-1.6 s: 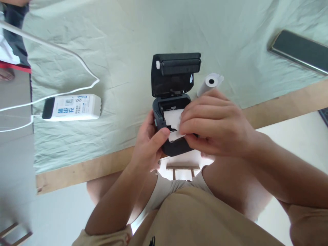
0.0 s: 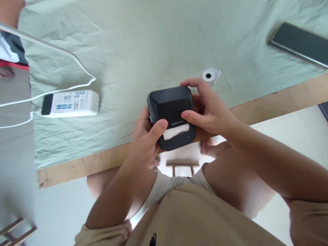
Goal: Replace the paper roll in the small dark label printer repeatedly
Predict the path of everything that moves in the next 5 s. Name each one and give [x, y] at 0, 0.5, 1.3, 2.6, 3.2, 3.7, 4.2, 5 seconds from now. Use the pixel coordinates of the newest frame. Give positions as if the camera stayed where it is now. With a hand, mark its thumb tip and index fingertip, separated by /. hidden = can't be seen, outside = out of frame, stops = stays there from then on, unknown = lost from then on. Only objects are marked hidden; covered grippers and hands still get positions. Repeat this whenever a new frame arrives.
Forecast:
thin white paper roll with wide black core: hidden hidden [172, 109] [280, 33] [242, 69] [238, 77] [239, 76] [235, 71]
left hand: [167, 112]/[164, 107] [143, 100]/[156, 110] [146, 106]/[162, 113] [149, 104]/[162, 109] [151, 103]/[160, 113] [157, 105]/[160, 114] [153, 101]/[164, 111] [148, 108]/[163, 110]
right hand: [179, 114]/[177, 87] [182, 128]/[176, 87] [177, 111]/[176, 112] [261, 53]/[252, 36] [224, 80]/[235, 66] [221, 88]/[227, 66] [254, 78]/[255, 46] [228, 82]/[225, 65]

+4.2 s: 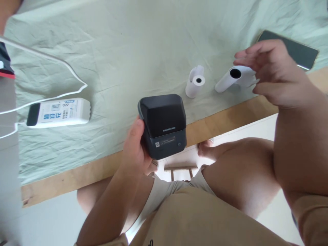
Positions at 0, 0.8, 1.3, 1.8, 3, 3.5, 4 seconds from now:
thin white paper roll with wide black core: [228, 80] [224, 76] [223, 73] [227, 71] stops
white paper roll with narrow core: [195, 84] [195, 84] [195, 84] [195, 84] [198, 93] [184, 145] [179, 114]
left hand: [145, 108]/[157, 118] [140, 116]/[156, 116] [143, 117]/[157, 114] [144, 113]/[155, 118] unknown
right hand: [242, 82]/[240, 52] [219, 86]/[215, 70] [218, 84]/[214, 67] [205, 92]/[208, 70] [188, 103]/[187, 86] [183, 147]/[168, 134] [175, 122]/[164, 109]

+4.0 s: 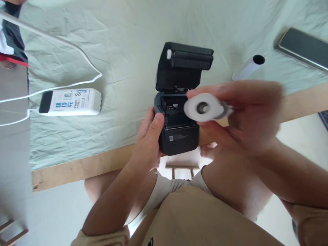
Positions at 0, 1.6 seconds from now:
left hand: [164, 106]/[167, 107] [188, 132]/[160, 99]

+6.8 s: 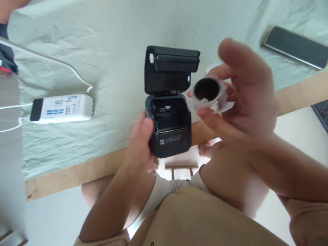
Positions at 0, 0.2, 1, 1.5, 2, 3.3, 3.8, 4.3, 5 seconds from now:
thin white paper roll with wide black core: [207, 96] [173, 107] [167, 119] hidden hidden [172, 119] [263, 55] [241, 66] [240, 65]
white paper roll with narrow core: [211, 69] [211, 69] [211, 69] [211, 69] [211, 69] [211, 69] [211, 69] [211, 69] [200, 82]
left hand: [154, 109]/[160, 111] [162, 116]/[161, 112] [178, 129]/[158, 109] [177, 128]/[157, 106] [150, 112]/[157, 113] [150, 107]/[155, 120] [144, 107]/[159, 109] unknown
right hand: [193, 107]/[189, 72] [180, 109]/[171, 109] [176, 152]/[177, 144] [194, 110]/[195, 90] [177, 123]/[170, 92] [175, 109]/[172, 112] [249, 54]/[243, 46] [232, 75]/[243, 50] [198, 94]/[192, 74]

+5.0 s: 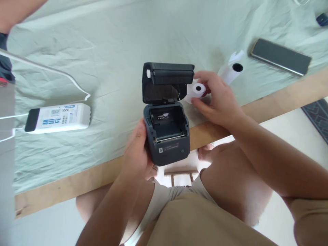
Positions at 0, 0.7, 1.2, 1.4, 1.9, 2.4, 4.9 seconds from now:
white paper roll with narrow core: [194, 92] [197, 95] [207, 97] [175, 118] [166, 128] [168, 128] [174, 131]
left hand: [143, 115]/[156, 118] [142, 114]/[156, 118] [159, 122]/[160, 117] [160, 123]/[161, 123] [161, 128]/[160, 122] [178, 142]/[154, 112] [146, 122]/[163, 123]
right hand: [194, 101]/[187, 82] [194, 105]/[186, 85] [196, 111]/[206, 83] [181, 121]/[175, 121] [174, 133]/[175, 138] [191, 119]/[194, 80] [178, 132]/[167, 121]

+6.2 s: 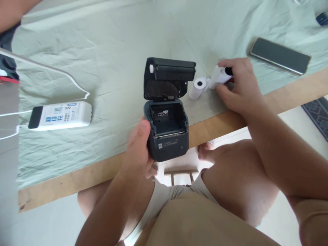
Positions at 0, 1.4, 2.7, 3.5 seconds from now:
thin white paper roll with wide black core: [221, 76] hidden [167, 126] hidden
left hand: [146, 114]/[162, 118] [166, 123]/[161, 115] [170, 134]/[153, 109] [177, 137]/[150, 108]

